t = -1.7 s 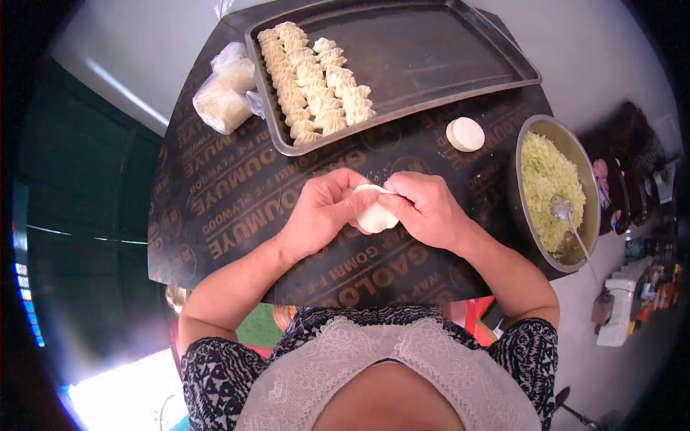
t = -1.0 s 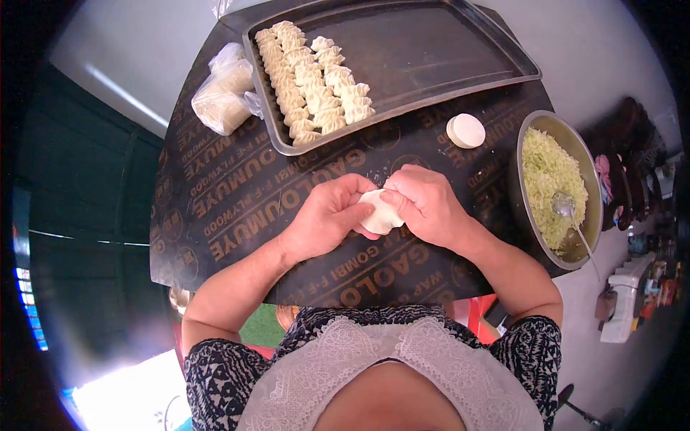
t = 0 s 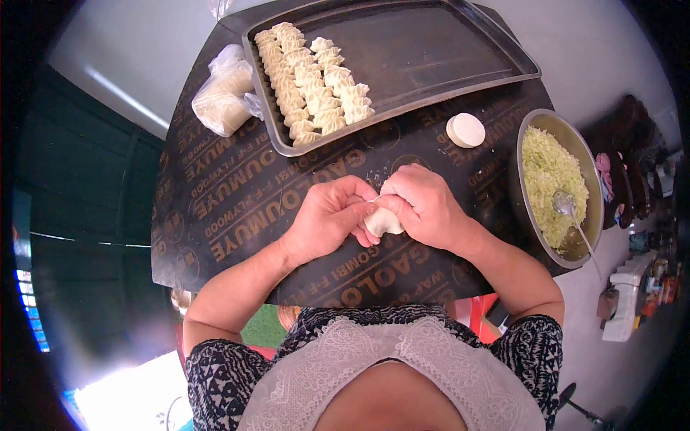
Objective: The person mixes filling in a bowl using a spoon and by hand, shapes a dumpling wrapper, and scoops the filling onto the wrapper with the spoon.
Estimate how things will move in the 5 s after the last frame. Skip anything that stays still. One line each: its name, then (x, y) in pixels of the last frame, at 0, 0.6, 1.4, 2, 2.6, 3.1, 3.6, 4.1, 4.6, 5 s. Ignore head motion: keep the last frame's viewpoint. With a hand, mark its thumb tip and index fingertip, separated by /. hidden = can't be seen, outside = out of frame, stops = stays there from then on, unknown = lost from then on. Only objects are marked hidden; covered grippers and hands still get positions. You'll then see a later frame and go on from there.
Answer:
round white dumpling wrapper: (383, 220) (380, 204) (384, 214) (382, 213) (385, 216) (385, 217) (378, 205) (380, 210) (381, 193) (388, 193)
left hand: (372, 205)/(376, 205) (370, 199)/(366, 188) (374, 202)/(376, 206) (376, 206)/(375, 194) (377, 202)/(375, 200) (375, 202)/(380, 207) (374, 193)/(373, 195) (369, 192)/(371, 197) (376, 194)/(378, 188) (378, 195)/(378, 186)
right hand: (382, 198)/(392, 196) (389, 187)/(392, 184) (386, 196)/(394, 198) (389, 195)/(390, 193) (385, 198)/(389, 191) (390, 195)/(399, 196) (390, 196)/(392, 191) (390, 196)/(392, 192) (393, 184)/(393, 184) (402, 175)/(400, 177)

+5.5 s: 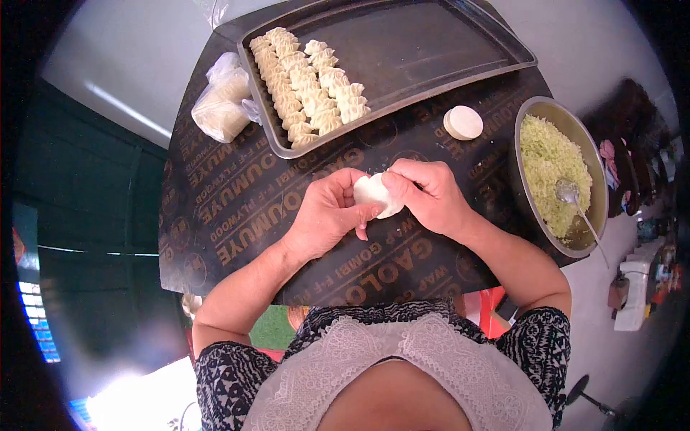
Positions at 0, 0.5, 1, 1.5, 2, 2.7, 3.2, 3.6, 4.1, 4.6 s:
round white dumpling wrapper: (375, 195) (372, 188) (382, 207) (373, 191) (379, 215) (395, 232) (385, 194) (403, 186) (489, 175) (495, 169)
metal spoon: (581, 212) (581, 212) (581, 212) (581, 212) (581, 212) (581, 212) (581, 212) (581, 212) (581, 212) (611, 216)
left hand: (378, 200)/(375, 194) (364, 195)/(364, 187) (377, 205)/(380, 198) (359, 181)/(370, 182) (374, 206)/(380, 201) (393, 226)/(401, 218) (388, 191)/(392, 183) (405, 178)/(411, 174) (495, 167)/(492, 165) (501, 160)/(497, 160)
right hand: (386, 182)/(391, 190) (382, 190)/(384, 191) (384, 185)/(385, 186) (388, 186)/(379, 159) (385, 198)/(366, 168) (397, 209)/(380, 190) (483, 255)/(502, 227) (566, 262)/(563, 254) (586, 235)/(590, 224) (607, 225)/(613, 222)

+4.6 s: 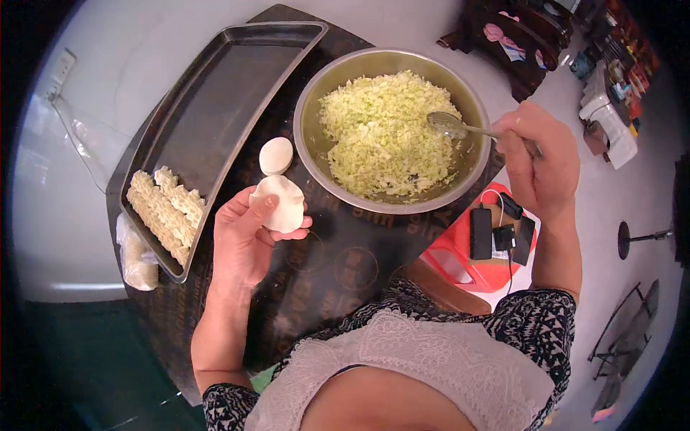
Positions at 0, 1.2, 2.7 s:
round white dumpling wrapper: (278, 204) (279, 201) (327, 173)
metal spoon: (474, 130) (439, 138) (436, 118)
left hand: (270, 195)/(285, 187) (269, 195)/(281, 185) (307, 172)/(324, 154)
right hand: (496, 137)/(498, 128) (449, 130)/(447, 124) (484, 71)/(472, 84)

